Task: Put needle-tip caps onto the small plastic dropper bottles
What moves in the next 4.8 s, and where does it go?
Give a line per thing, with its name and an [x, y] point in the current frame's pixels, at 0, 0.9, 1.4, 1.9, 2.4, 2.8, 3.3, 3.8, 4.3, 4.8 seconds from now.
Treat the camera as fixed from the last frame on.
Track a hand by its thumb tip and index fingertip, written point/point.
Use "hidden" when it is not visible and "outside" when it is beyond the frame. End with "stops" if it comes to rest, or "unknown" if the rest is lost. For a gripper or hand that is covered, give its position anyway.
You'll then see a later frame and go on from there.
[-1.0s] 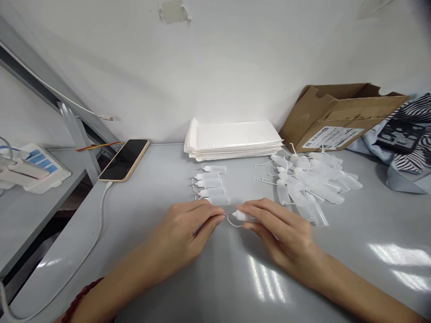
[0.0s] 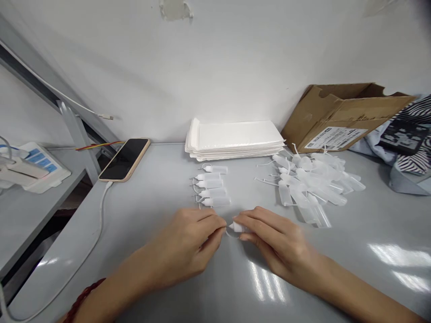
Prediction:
small translucent dropper bottle: [242, 228] [222, 213] stops
small translucent dropper bottle: hidden [290, 182] [274, 180] [251, 216] [255, 211] [254, 212] [254, 213] [251, 215] [255, 209] [254, 208]
left hand: [221, 228]/[227, 236] [201, 216]/[188, 233] [205, 196]/[189, 216] [215, 204]/[222, 193] [220, 218]/[226, 224] [221, 215]/[225, 223] [220, 215]/[224, 223] [219, 215]/[223, 226] [219, 209]/[224, 218] [217, 216]/[228, 215]
right hand: [248, 234]/[232, 223] [290, 183]/[288, 179] [275, 188]/[271, 179] [258, 213]/[248, 214] [260, 206]/[251, 210] [261, 208]/[253, 214] [260, 210]/[252, 210] [257, 218]/[248, 212] [262, 211]/[251, 208] [260, 208]/[251, 204]

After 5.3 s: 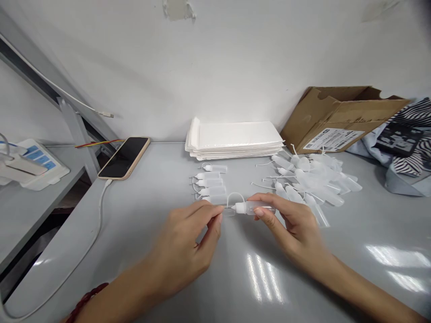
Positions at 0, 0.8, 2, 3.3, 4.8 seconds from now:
small translucent dropper bottle: [251, 208] [249, 210] [236, 230] [223, 221] [222, 222]
small translucent dropper bottle: hidden hidden hidden [280, 203] [255, 207]
left hand: [218, 218]/[230, 218] [217, 219]/[225, 226] [221, 234]/[223, 236] [219, 230]/[220, 227] [223, 225]/[225, 218]
right hand: [256, 208]/[247, 204] [253, 211]/[245, 210] [235, 239]/[227, 225] [263, 198]/[261, 199] [251, 210]/[249, 201]

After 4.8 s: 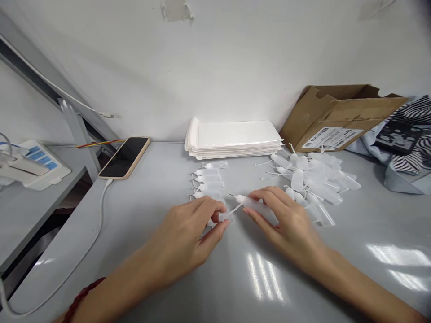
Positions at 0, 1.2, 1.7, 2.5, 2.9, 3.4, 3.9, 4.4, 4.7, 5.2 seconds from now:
small translucent dropper bottle: [253, 205] [249, 210] [249, 211] [247, 213] [248, 213] [251, 212] [248, 218] [247, 222] [246, 223] [250, 207]
left hand: [222, 223]/[224, 216] [210, 210]/[226, 205] [215, 210]/[226, 207] [210, 215]/[228, 214] [218, 217]/[231, 211] [221, 214]/[227, 224] [222, 220]/[227, 233] [224, 227]/[227, 240] [224, 227]/[229, 240] [222, 211]/[228, 216]
right hand: [250, 208]/[248, 200] [251, 216]/[248, 206] [251, 218]/[246, 207] [250, 218]/[240, 210] [253, 218]/[240, 211] [259, 214]/[244, 212] [260, 218]/[242, 220] [260, 222]/[243, 227] [261, 224]/[242, 230] [253, 209]/[242, 206]

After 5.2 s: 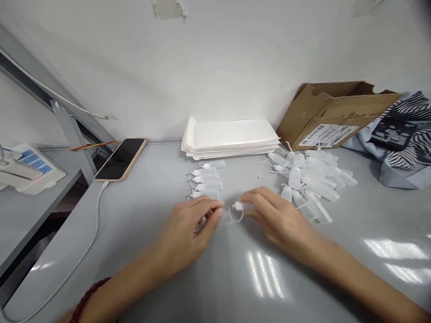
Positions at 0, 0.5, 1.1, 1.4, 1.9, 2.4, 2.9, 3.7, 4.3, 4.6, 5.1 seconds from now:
small translucent dropper bottle: hidden hidden [305, 179] [295, 178] [245, 242] [259, 214] [259, 221] [258, 230] [258, 231] [258, 232] [255, 234]
left hand: [220, 212]/[226, 216] [216, 210]/[223, 208] [216, 212]/[224, 214] [217, 210]/[225, 212] [249, 264]/[253, 248] [222, 211]/[229, 213] [223, 211]/[226, 211] [229, 218]/[230, 221] [229, 219]/[231, 222] [229, 220]/[230, 223] [229, 222]/[231, 227]
right hand: [250, 209]/[240, 206] [274, 177]/[280, 168] [298, 177]/[298, 179] [278, 176]/[281, 175] [244, 228]/[232, 220] [248, 212]/[245, 203] [246, 220]/[247, 212] [244, 230]/[246, 225] [245, 231]/[246, 225] [244, 231]/[246, 225] [245, 231]/[241, 230]

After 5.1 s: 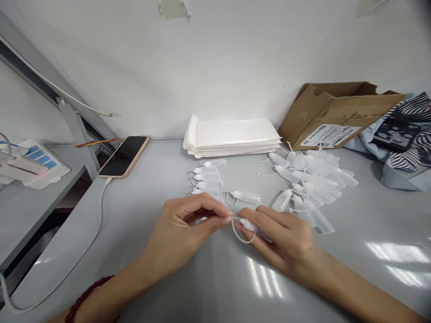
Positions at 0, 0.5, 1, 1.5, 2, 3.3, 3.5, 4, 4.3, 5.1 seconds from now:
small translucent dropper bottle: [246, 197] [246, 197] [246, 197] [246, 197] [246, 197] [246, 197] [244, 189] stops
small translucent dropper bottle: [255, 230] [251, 234] [252, 233] [252, 235] [252, 235] [250, 202] [252, 196] [250, 192] stops
small translucent dropper bottle: [304, 211] [304, 211] [304, 211] [304, 211] [304, 211] hidden hidden hidden [303, 206] [252, 194]
left hand: [229, 217]/[231, 222] [226, 221]/[236, 234] [229, 220]/[237, 221] [230, 223]/[233, 235] [231, 227]/[235, 240] [218, 204]/[222, 203] [219, 204]/[223, 204] [218, 207]/[224, 206] [219, 207]/[225, 207] [220, 207]/[225, 201]
right hand: [245, 227]/[240, 226] [245, 231]/[238, 231] [245, 230]/[237, 226] [244, 230]/[238, 226] [243, 229]/[236, 226] [251, 203]/[245, 195] [254, 199]/[251, 190] [261, 193]/[265, 197] [275, 193]/[290, 200] [258, 201]/[260, 192]

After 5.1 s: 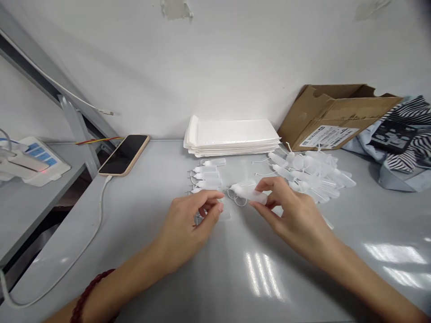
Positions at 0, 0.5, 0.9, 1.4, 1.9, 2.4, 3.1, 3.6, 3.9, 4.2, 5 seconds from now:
small translucent dropper bottle: [251, 193] [250, 198] [260, 185] [263, 185] [254, 195] [252, 197] [250, 204] [249, 197] [249, 201] [248, 202] [244, 206]
left hand: [220, 205]/[224, 199] [220, 201]/[220, 187] [230, 218]/[237, 213] [227, 210]/[231, 217] [222, 208]/[230, 209] [224, 207]/[230, 208] [221, 214]/[230, 217] [219, 206]/[225, 213] [219, 212]/[224, 222] [220, 212]/[227, 222] [215, 206]/[223, 209]
right hand: [257, 200]/[259, 191] [260, 204]/[263, 196] [275, 184]/[268, 183] [279, 180]/[273, 189] [269, 189]/[268, 196] [267, 193]/[266, 200] [255, 203]/[253, 212] [264, 191]/[257, 197] [260, 196]/[258, 209] [258, 196]/[257, 212] [247, 209]/[245, 217]

